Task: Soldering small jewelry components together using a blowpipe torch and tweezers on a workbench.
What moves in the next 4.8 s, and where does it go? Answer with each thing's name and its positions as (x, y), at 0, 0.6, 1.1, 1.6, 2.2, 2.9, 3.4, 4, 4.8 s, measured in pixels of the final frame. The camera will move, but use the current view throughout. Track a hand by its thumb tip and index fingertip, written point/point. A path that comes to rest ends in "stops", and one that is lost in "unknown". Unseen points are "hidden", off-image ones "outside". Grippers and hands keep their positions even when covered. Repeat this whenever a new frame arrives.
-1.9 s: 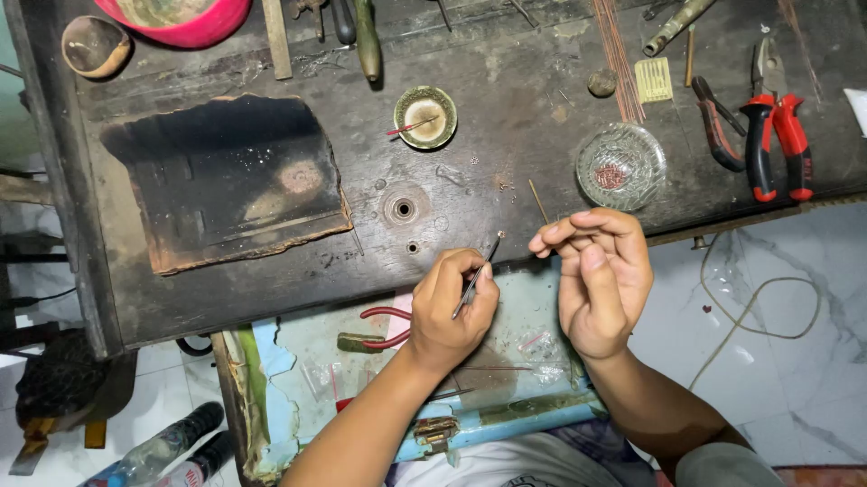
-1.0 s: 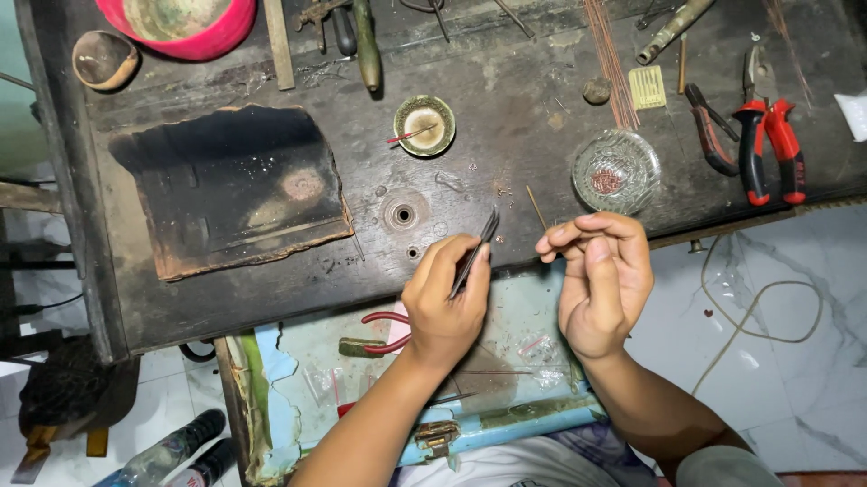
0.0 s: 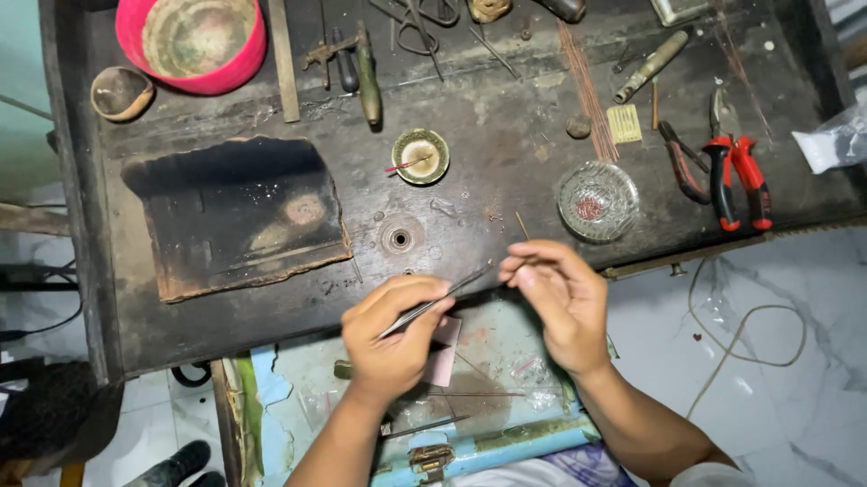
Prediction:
metal tweezers: (433, 302) (434, 341) (417, 339) (443, 360) (449, 370) (443, 358) (428, 322) (436, 308) (461, 296)
left hand: (453, 296)/(448, 294) (452, 341)/(448, 336) (439, 343)/(420, 332) (472, 355)/(458, 352) (477, 361)/(461, 362) (468, 351)/(455, 349) (446, 326)/(436, 320) (461, 292)/(446, 306) (472, 279)/(464, 296)
right hand: (522, 273)/(517, 248) (521, 320)/(522, 296) (529, 328)/(530, 303) (529, 324)/(528, 304) (532, 318)/(526, 315) (523, 320)/(519, 315) (510, 326)/(518, 315) (574, 258)/(574, 253) (498, 270)/(511, 252)

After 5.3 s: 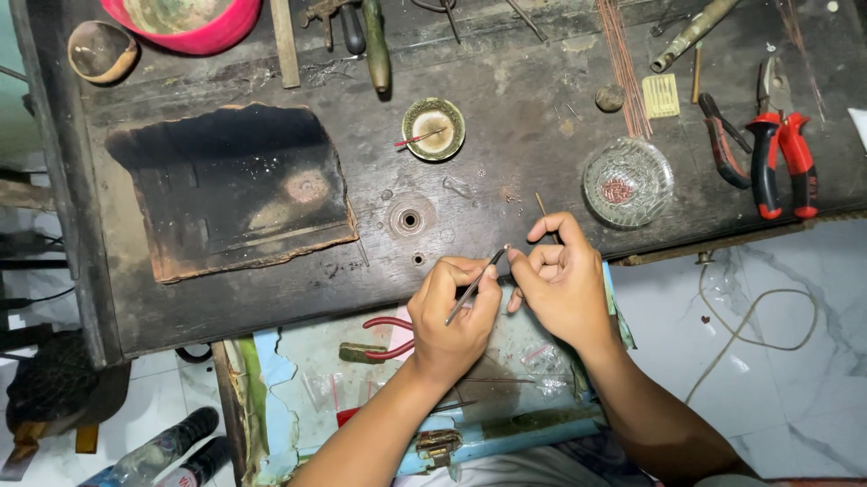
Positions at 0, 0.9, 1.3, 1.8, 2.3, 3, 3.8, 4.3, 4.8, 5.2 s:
metal tweezers: (474, 285) (489, 294) (491, 294) (492, 294) (467, 309) (501, 284) (491, 296) (511, 293) (509, 291) (503, 305)
left hand: (487, 267)/(479, 284) (497, 273)/(491, 295) (500, 274)/(494, 290) (503, 276)/(495, 291) (486, 298)/(468, 303) (498, 302)/(513, 307) (498, 325)/(509, 335) (514, 317)/(525, 329) (511, 317)/(521, 330) (503, 331)/(514, 348)
right hand: (513, 255)/(526, 238) (513, 254)/(527, 236) (514, 254)/(528, 236) (514, 252)/(529, 235) (536, 237)/(531, 225) (548, 232)/(544, 226) (544, 237)/(541, 222) (584, 224)/(580, 210) (581, 221)/(577, 209) (573, 222)/(571, 209)

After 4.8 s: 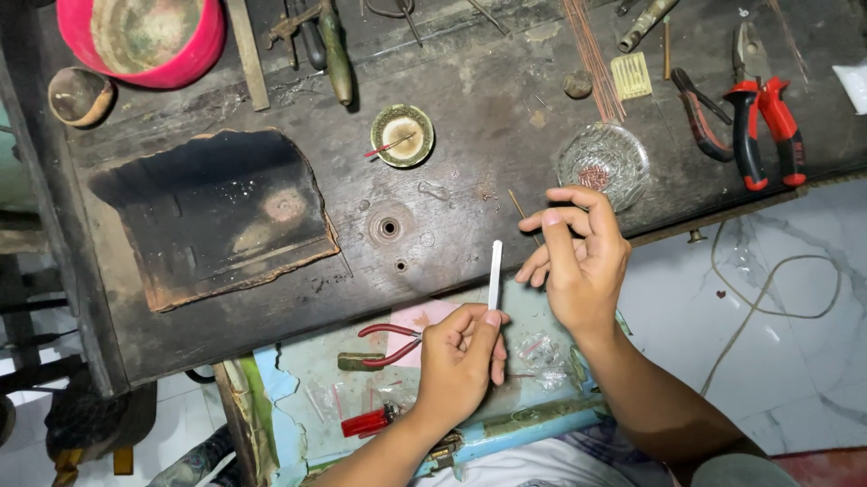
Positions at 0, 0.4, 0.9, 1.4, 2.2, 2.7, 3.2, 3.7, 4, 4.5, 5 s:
thin wooden stick: (520, 210) (520, 210) (520, 210) (520, 210) (539, 206) stops
left hand: (496, 313)/(509, 325) (490, 328)/(502, 343) (496, 314)/(510, 325) (485, 321)/(499, 334) (491, 313)/(506, 325) (487, 319)/(501, 333) (492, 312)/(506, 326) (488, 315)/(502, 327) (486, 323)/(500, 337) (494, 302)/(506, 315) (496, 303)/(512, 314)
right hand: (551, 211)/(549, 200) (543, 214)/(543, 201) (548, 213)/(538, 200) (534, 218)/(530, 208) (538, 217)/(535, 205) (526, 221)/(519, 205) (535, 217)/(528, 201) (533, 218)/(527, 200) (532, 218)/(527, 198) (542, 214)/(534, 194) (547, 215)/(538, 191)

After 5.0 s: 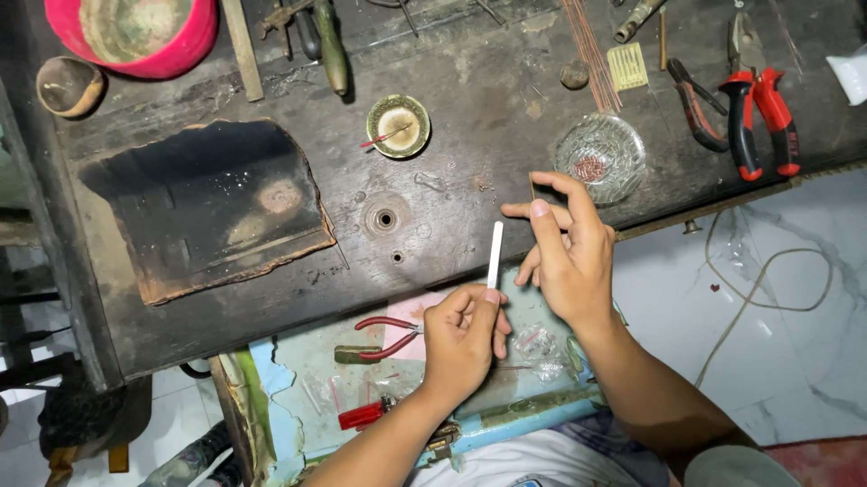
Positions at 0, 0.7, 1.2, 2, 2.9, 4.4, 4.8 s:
metal tweezers: (493, 268) (483, 269) (486, 283) (488, 273) (493, 274) (472, 356) (465, 355)
left hand: (493, 294)/(509, 305) (482, 297)/(499, 307) (487, 304)/(498, 321) (489, 298)/(500, 312) (495, 299)/(505, 312) (464, 356)/(461, 364) (457, 348)/(455, 338)
right hand: (543, 203)/(534, 180) (542, 207)/(533, 183) (529, 205)/(525, 190) (532, 203)/(527, 188) (531, 204)/(527, 188) (501, 259)/(491, 202) (506, 264)/(493, 215)

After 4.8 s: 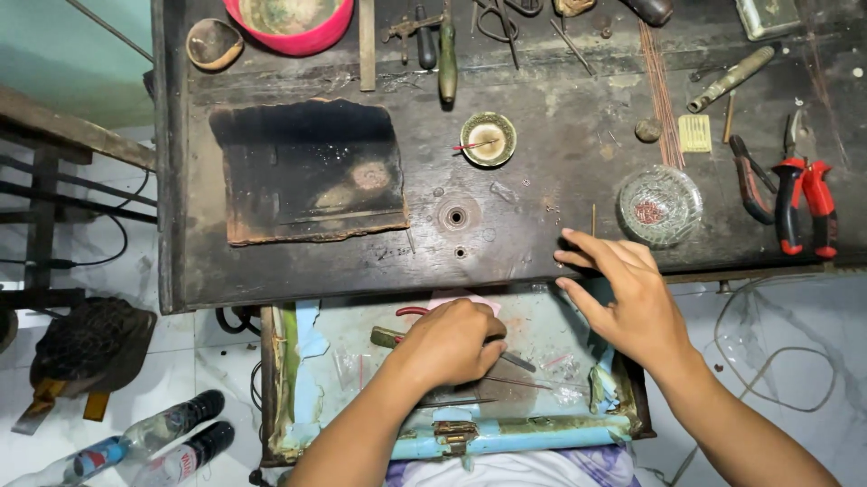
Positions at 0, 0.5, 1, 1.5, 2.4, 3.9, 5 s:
tiny copper jewelry piece: (559, 264) (555, 276) (466, 275) (474, 293) (491, 317) stops
left hand: (497, 350)/(493, 343) (517, 314)/(521, 284) (406, 286)/(452, 252) (360, 329)/(442, 262) (362, 368)/(458, 291) (359, 373)/(457, 297) (365, 369)/(462, 297)
right hand: (561, 281)/(563, 233) (558, 280)/(560, 239) (469, 297)/(485, 251) (476, 312)/(492, 272) (487, 327)/(486, 308) stops

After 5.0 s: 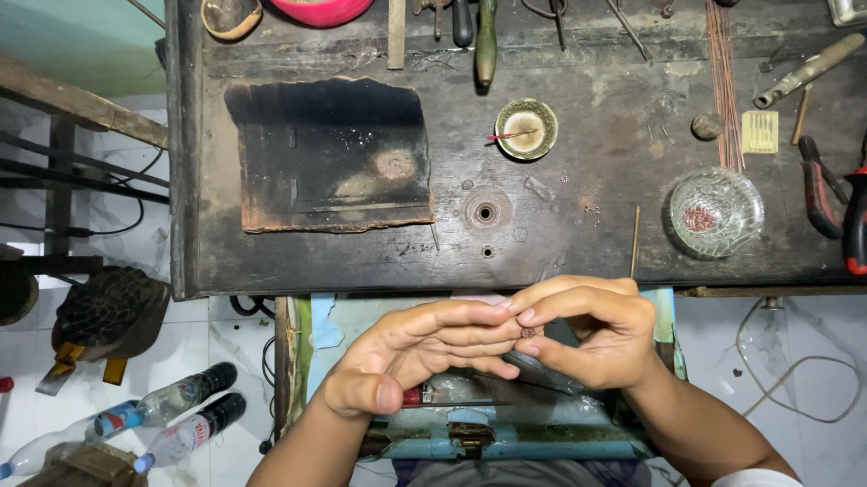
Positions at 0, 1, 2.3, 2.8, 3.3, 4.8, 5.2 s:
tiny copper jewelry piece: (528, 331) (527, 335) (528, 335) (528, 335) (572, 272) (599, 205) (581, 215)
small green ceramic cup: (526, 130) (526, 130) (526, 130) (526, 130) (526, 130) (465, 265) (457, 266)
small red-handled applicator: (511, 135) (511, 135) (511, 135) (511, 135) (511, 135) (451, 267) (444, 268)
left hand: (393, 396)/(498, 311) (390, 396)/(499, 312) (389, 399)/(498, 312) (394, 398)/(499, 313) (416, 378)/(505, 289) (475, 298)/(449, 233) (471, 299)/(444, 232)
right hand: (521, 339)/(527, 322) (527, 343)/(524, 323) (525, 343)/(529, 322) (524, 343)/(530, 322) (566, 282)/(578, 268) (598, 213)/(606, 195) (577, 226)/(591, 211)

